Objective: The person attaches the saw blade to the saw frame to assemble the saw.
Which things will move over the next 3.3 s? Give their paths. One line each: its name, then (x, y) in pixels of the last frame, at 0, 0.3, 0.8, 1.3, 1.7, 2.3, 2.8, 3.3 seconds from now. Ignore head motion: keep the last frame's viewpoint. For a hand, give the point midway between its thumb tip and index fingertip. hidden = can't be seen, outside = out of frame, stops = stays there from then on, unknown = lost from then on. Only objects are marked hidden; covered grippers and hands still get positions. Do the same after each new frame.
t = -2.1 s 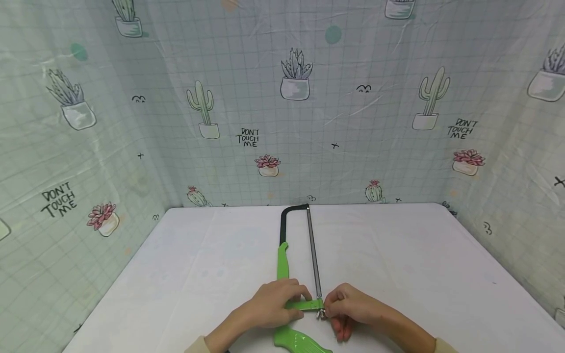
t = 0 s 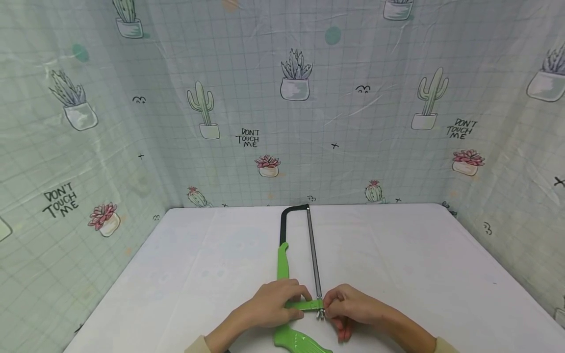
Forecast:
left hand: (306, 310) (306, 310) (305, 310) (306, 310) (305, 312) (305, 313) (304, 308) (265, 254)
right hand: (325, 317) (324, 317) (323, 316) (323, 316) (323, 317) (324, 318) (325, 311) (364, 264)

